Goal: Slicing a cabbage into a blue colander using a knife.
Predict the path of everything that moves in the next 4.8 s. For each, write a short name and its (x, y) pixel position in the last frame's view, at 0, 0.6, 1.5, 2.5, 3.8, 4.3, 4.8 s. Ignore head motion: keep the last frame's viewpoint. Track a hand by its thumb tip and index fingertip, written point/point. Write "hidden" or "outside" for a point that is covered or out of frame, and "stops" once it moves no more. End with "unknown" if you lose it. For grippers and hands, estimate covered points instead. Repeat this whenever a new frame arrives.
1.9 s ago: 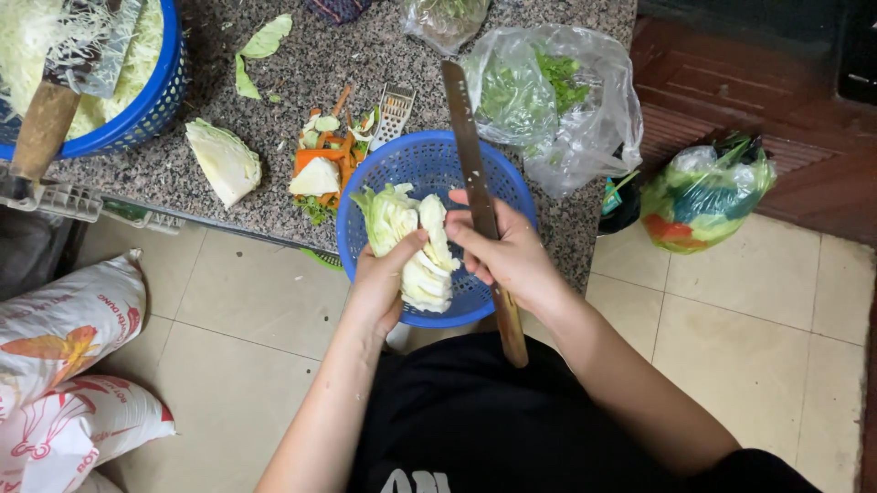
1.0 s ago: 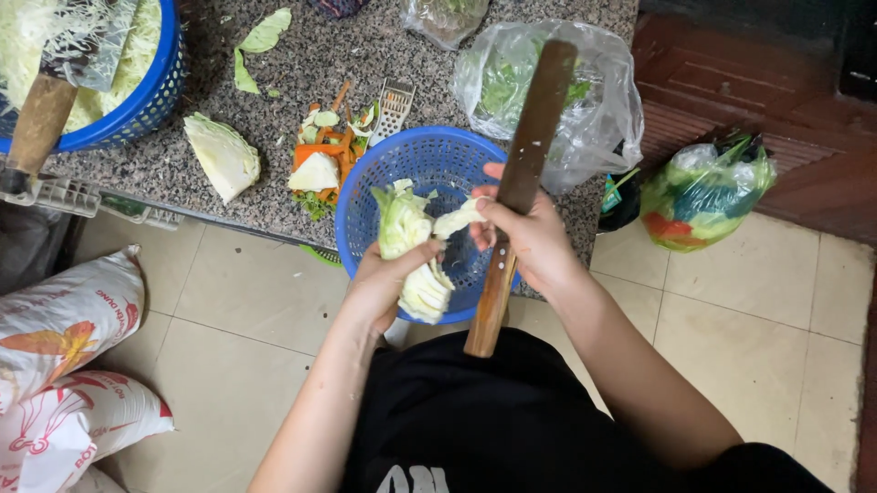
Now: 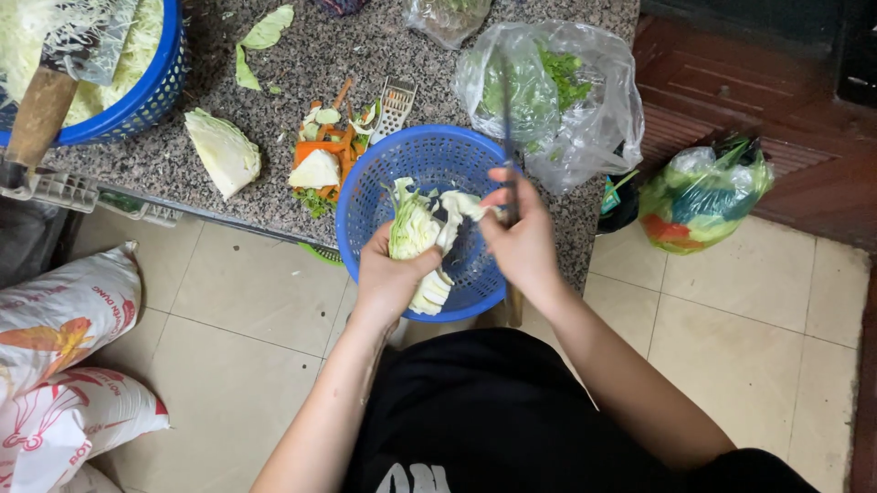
wooden-handled knife with dark blade: (511, 192) (497, 216) (491, 210) (515, 248) (445, 240) (461, 253) (484, 229)
leafy cabbage wedge: (418, 246) (415, 247) (439, 223) (405, 210) (442, 203) (450, 218) (437, 227)
left hand: (439, 251)/(428, 225) (431, 242)/(433, 227) (445, 230)/(445, 218) (420, 228)/(392, 200) (431, 237)/(406, 200) (450, 255)/(424, 217) (450, 239)/(426, 200)
right hand: (480, 218)/(489, 176) (473, 220)/(469, 197) (451, 231)/(466, 186) (477, 223)/(494, 190) (440, 227)/(453, 210) (444, 217)/(450, 227) (476, 185)/(467, 208)

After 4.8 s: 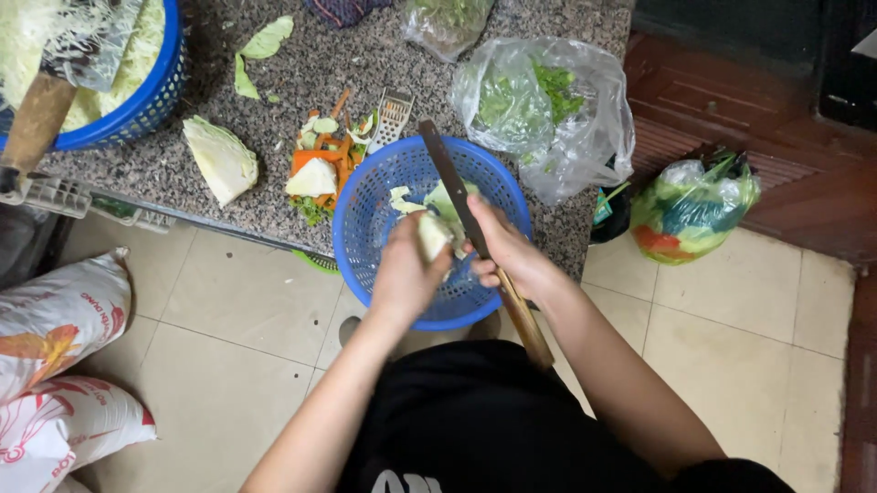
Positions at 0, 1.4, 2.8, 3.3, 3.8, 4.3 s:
wooden-handled knife with dark blade: (480, 241) (437, 251) (429, 253) (435, 245) (434, 242) (442, 243)
leafy cabbage wedge: (433, 238) (409, 204) (425, 227) (430, 234) (432, 236) (442, 246)
left hand: (446, 250)/(423, 211) (418, 238)/(387, 216) (429, 260)/(399, 224) (437, 261)/(402, 225) (440, 264)/(407, 229) (450, 278)/(422, 236)
right hand: (473, 197)/(463, 220) (440, 267)/(441, 232) (427, 255)/(451, 214) (432, 244)/(455, 230) (433, 237)/(451, 229) (436, 228)/(452, 225)

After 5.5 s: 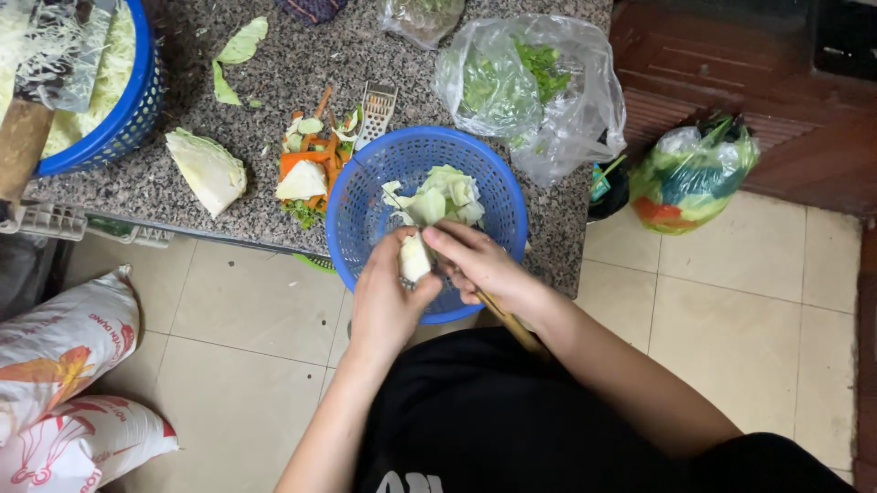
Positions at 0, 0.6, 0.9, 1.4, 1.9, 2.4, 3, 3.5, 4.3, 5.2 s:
wooden-handled knife with dark blade: (449, 267) (533, 215) (546, 221) (518, 232) (497, 245) (491, 244) (461, 230) (475, 214) (413, 263) (414, 245)
small pale cabbage chunk: (303, 182) (303, 182) (303, 182) (303, 182) (311, 178) (271, 178) (377, 208) (420, 206) (408, 209) (400, 198)
left hand: (432, 275)/(411, 231) (452, 250)/(432, 190) (455, 242)/(468, 190) (338, 158)/(335, 143) (325, 195)/(298, 158) (294, 184)/(259, 171) (338, 189)/(364, 184) (395, 199)/(428, 191) (387, 192)/(408, 184) (385, 198)/(373, 163)
right hand: (430, 232)/(422, 239) (540, 161)/(496, 193) (548, 168)/(507, 198) (507, 184)/(485, 211) (476, 215)/(467, 218) (470, 212)/(462, 225) (471, 191)/(425, 204) (482, 199)/(452, 205) (415, 299)/(427, 207) (419, 280)/(436, 199)

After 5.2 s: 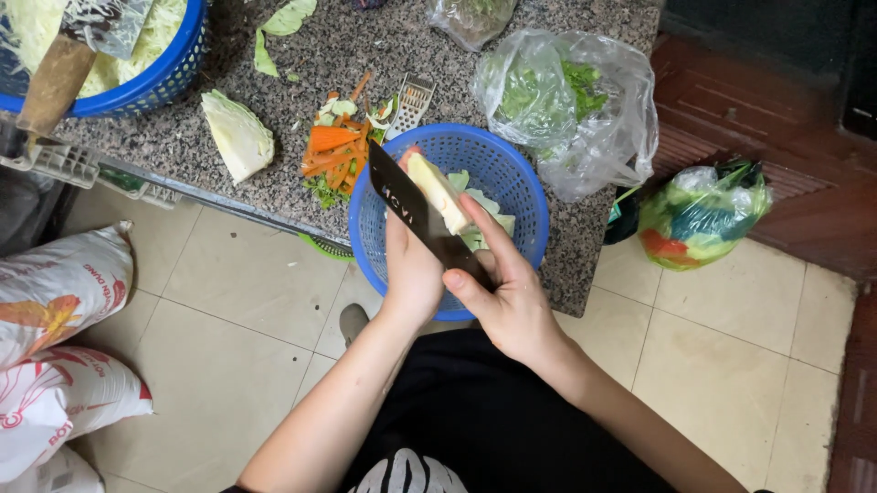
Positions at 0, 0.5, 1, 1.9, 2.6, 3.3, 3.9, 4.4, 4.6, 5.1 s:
wooden-handled knife with dark blade: (445, 242) (427, 271) (426, 264) (431, 258) (446, 226) (447, 227) (452, 226) (416, 240) (425, 237) (429, 230)
small pale cabbage chunk: (437, 194) (418, 213) (428, 207) (441, 214) (446, 217) (417, 206) (415, 216) (403, 197) (421, 202) (437, 217)
left hand: (423, 192)/(413, 157) (365, 179)/(417, 188) (372, 177)/(426, 179) (431, 203)/(431, 181) (411, 200)/(434, 192) (417, 203)/(425, 197) (408, 205)/(426, 204) (401, 211)/(394, 189) (415, 215)/(394, 191) (408, 216)/(412, 209)
right hand: (447, 278)/(472, 201) (429, 312)/(444, 212) (425, 309)/(460, 207) (434, 305)/(467, 214) (452, 255)/(461, 203) (447, 251)/(441, 194) (449, 238)/(430, 207) (413, 284)/(443, 188) (419, 274)/(445, 193) (423, 258)/(450, 217)

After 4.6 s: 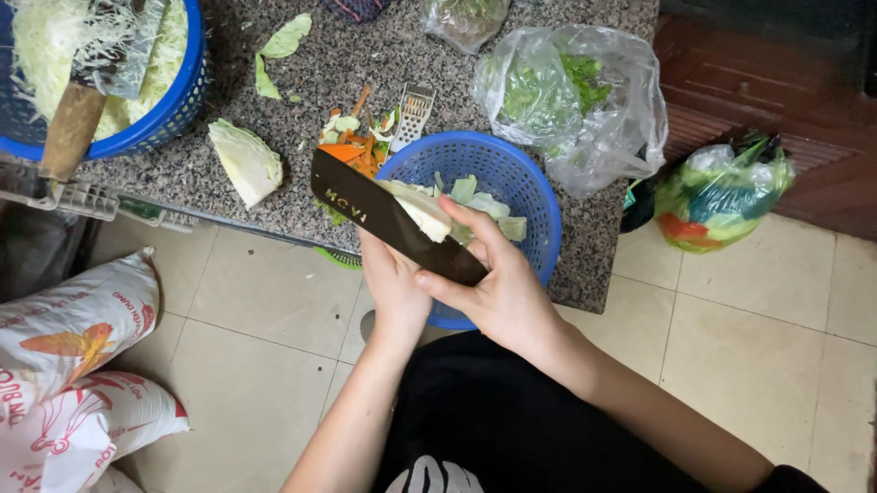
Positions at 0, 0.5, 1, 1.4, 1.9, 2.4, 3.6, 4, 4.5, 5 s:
wooden-handled knife with dark blade: (425, 244) (428, 236) (405, 263) (446, 225) (461, 229) (424, 280) (426, 255) (442, 232) (497, 212) (582, 221)
small pale cabbage chunk: (418, 210) (435, 223) (380, 205) (402, 214) (437, 231) (418, 223) (421, 220) (428, 217) (440, 204) (498, 189)
left hand: (414, 222)/(392, 199) (407, 224)/(411, 216) (362, 199)/(389, 206) (346, 221)/(381, 191) (399, 212)/(439, 194) (364, 207)/(408, 201) (380, 217)/(399, 201) (384, 212)/(406, 207) (406, 204)/(413, 192) (449, 164)/(482, 166)
right hand: (421, 281)/(442, 198) (425, 264)/(449, 222) (403, 302)/(432, 214) (459, 241)/(430, 225) (466, 252)/(457, 201) (433, 323)/(444, 224) (447, 299)/(446, 222) (462, 265)/(457, 212) (530, 209)/(480, 229) (625, 203)/(542, 222)

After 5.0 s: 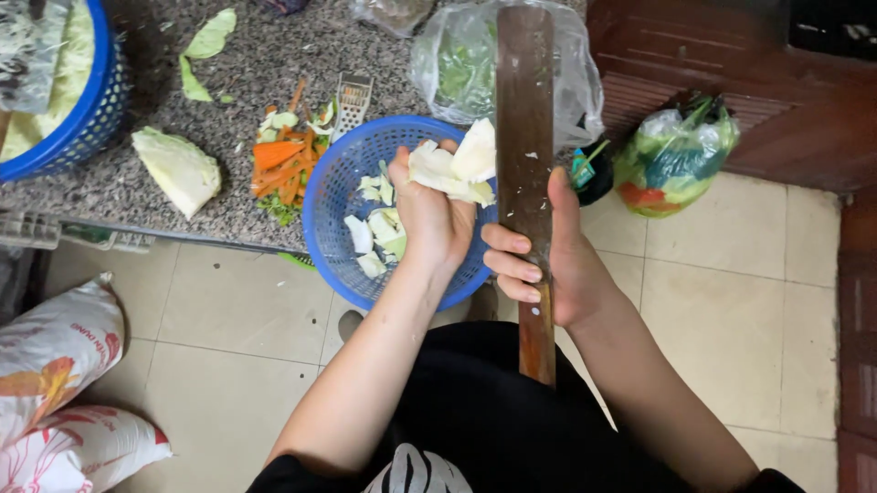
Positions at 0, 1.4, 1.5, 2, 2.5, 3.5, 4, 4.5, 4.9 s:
wooden-handled knife with dark blade: (526, 192) (602, 233) (592, 237) (536, 236) (557, 243) (407, 252) stops
small pale cabbage chunk: (449, 168) (459, 190) (455, 202) (455, 216) (433, 208) (425, 199) (426, 199) (422, 200) (416, 203)
left hand: (396, 148)/(429, 147) (473, 205)/(448, 154) (467, 197)/(451, 166) (433, 190)/(472, 173) (404, 174)/(432, 165) (377, 166)/(400, 173) (373, 178)/(403, 179) (364, 175)/(396, 173) (377, 192)/(390, 181)
right hand: (566, 169)/(488, 197) (623, 195)/(580, 217) (611, 189)/(585, 229) (529, 204)/(516, 213) (532, 226)/(546, 220) (419, 298)/(421, 212) (420, 297)/(422, 219) (425, 292)/(413, 212) (424, 288)/(417, 218)

